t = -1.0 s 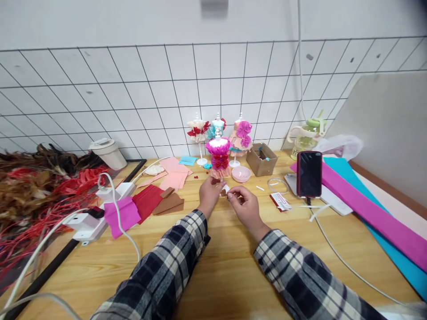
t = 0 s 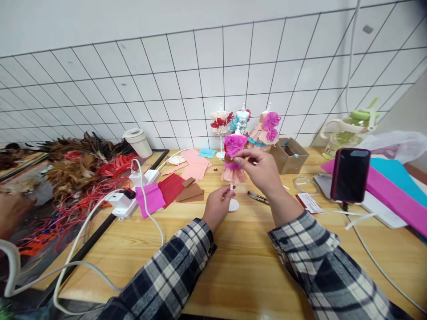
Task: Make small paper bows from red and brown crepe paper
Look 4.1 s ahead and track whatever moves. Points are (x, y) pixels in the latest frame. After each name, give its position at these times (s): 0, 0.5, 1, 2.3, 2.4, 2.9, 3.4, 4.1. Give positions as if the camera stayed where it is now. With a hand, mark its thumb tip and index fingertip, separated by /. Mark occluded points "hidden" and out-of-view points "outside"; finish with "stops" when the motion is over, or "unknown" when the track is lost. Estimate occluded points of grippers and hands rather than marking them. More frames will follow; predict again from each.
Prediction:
small brown paper bow: (232, 159) (241, 152) (257, 142) (259, 147) (258, 146) (256, 147) (261, 150) (264, 151)
mini mannequin in magenta dress: (234, 164) (238, 164) (241, 163) (249, 167) (249, 167) (248, 166) (250, 170) (250, 169)
left hand: (232, 192)/(235, 189) (235, 195)/(239, 194) (238, 193)/(238, 201) (242, 200)/(239, 210) (242, 200)/(240, 211) (240, 199)/(238, 210) stops
right hand: (236, 158)/(235, 157) (247, 154)/(247, 153) (261, 147)/(260, 146) (267, 147)/(266, 147) (267, 149)/(261, 149) (262, 151)/(255, 144) (267, 153)/(260, 143) (268, 151)/(275, 150)

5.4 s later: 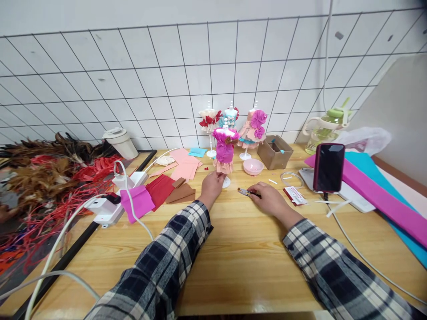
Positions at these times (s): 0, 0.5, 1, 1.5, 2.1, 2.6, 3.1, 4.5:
black thread snips: (249, 193) (249, 195) (252, 190) (259, 192) (259, 192) (259, 192) (253, 193) (256, 195)
brown crepe paper strip: (179, 182) (177, 182) (214, 193) (226, 199) (233, 205) (234, 207) (219, 206) (209, 194)
left hand: (225, 175)/(223, 177) (183, 180)/(176, 174) (213, 191)/(209, 189) (228, 203)/(224, 194) (222, 200)/(225, 199) (224, 217)/(220, 213) (215, 206)/(217, 202) (215, 195)/(210, 180)
right hand: (251, 195)/(248, 192) (251, 198)/(247, 194) (242, 195)/(241, 189) (230, 207)/(229, 201) (248, 209)/(245, 207) (254, 195)/(253, 195) (252, 195)/(255, 195) (246, 193)/(254, 206)

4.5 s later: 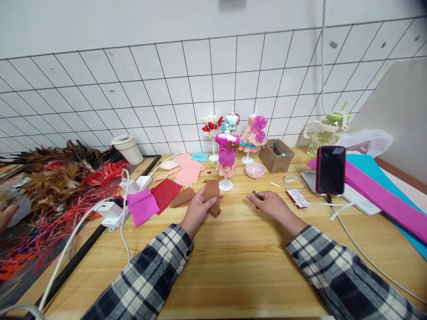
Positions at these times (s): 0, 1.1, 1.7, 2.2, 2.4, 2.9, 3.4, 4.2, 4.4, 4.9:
black thread snips: (258, 196) (255, 196) (257, 194) (239, 209) (236, 209) stops
brown crepe paper strip: (213, 196) (213, 195) (213, 194) (217, 194) (221, 200) (223, 202) (224, 203) (225, 204) (226, 206) (227, 211)
left hand: (219, 197)/(214, 183) (220, 200)/(214, 182) (221, 200)/(210, 181) (225, 203)/(212, 180) (228, 206)/(217, 182) (230, 209)/(220, 185) (231, 211)/(223, 185) (233, 213)/(223, 186) (232, 212)/(223, 186) (233, 212)/(234, 203)
right hand: (249, 195)/(257, 208) (250, 196)/(248, 202) (253, 196)/(252, 183) (242, 201)/(238, 211) (238, 204)/(237, 214) (237, 205)/(238, 217) (235, 208)/(235, 216) (234, 209)/(234, 217) (234, 210)/(233, 217) (237, 205)/(238, 215)

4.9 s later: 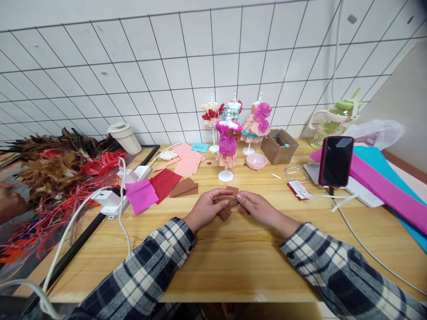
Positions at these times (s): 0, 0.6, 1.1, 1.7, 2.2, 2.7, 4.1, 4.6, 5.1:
black thread snips: (236, 199) (234, 199) (236, 198) (235, 200) (235, 200) (235, 199) (230, 200) (232, 202) (226, 198)
brown crepe paper strip: (226, 202) (225, 200) (225, 201) (225, 202) (225, 202) (226, 203) (222, 211) (221, 209) (218, 207)
left hand: (232, 202)/(233, 194) (230, 201)/(230, 195) (231, 202)/(229, 197) (232, 202)/(231, 197) (231, 202)/(230, 195) (232, 203)/(232, 196) (230, 204)/(228, 202) (227, 201)/(228, 201) (222, 199)/(224, 196)
right hand: (237, 195)/(237, 206) (235, 197)/(238, 202) (235, 197)/(238, 202) (235, 197)/(238, 203) (236, 196)/(239, 204) (235, 197)/(239, 203) (230, 199)/(235, 205) (233, 197)/(236, 207) (225, 192)/(230, 203)

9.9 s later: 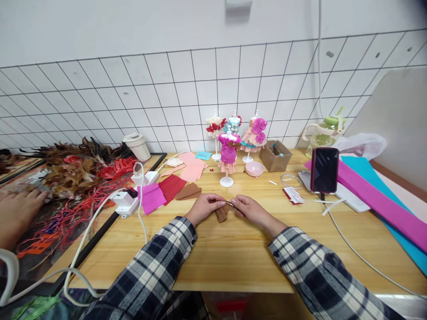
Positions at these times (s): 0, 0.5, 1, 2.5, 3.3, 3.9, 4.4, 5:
left hand: (227, 204)/(227, 203) (228, 207)/(228, 204) (230, 208)/(229, 204) (229, 207)/(227, 205) (231, 210)/(230, 206) (230, 207)/(227, 208) (231, 211)/(228, 213) (231, 211)/(227, 214)

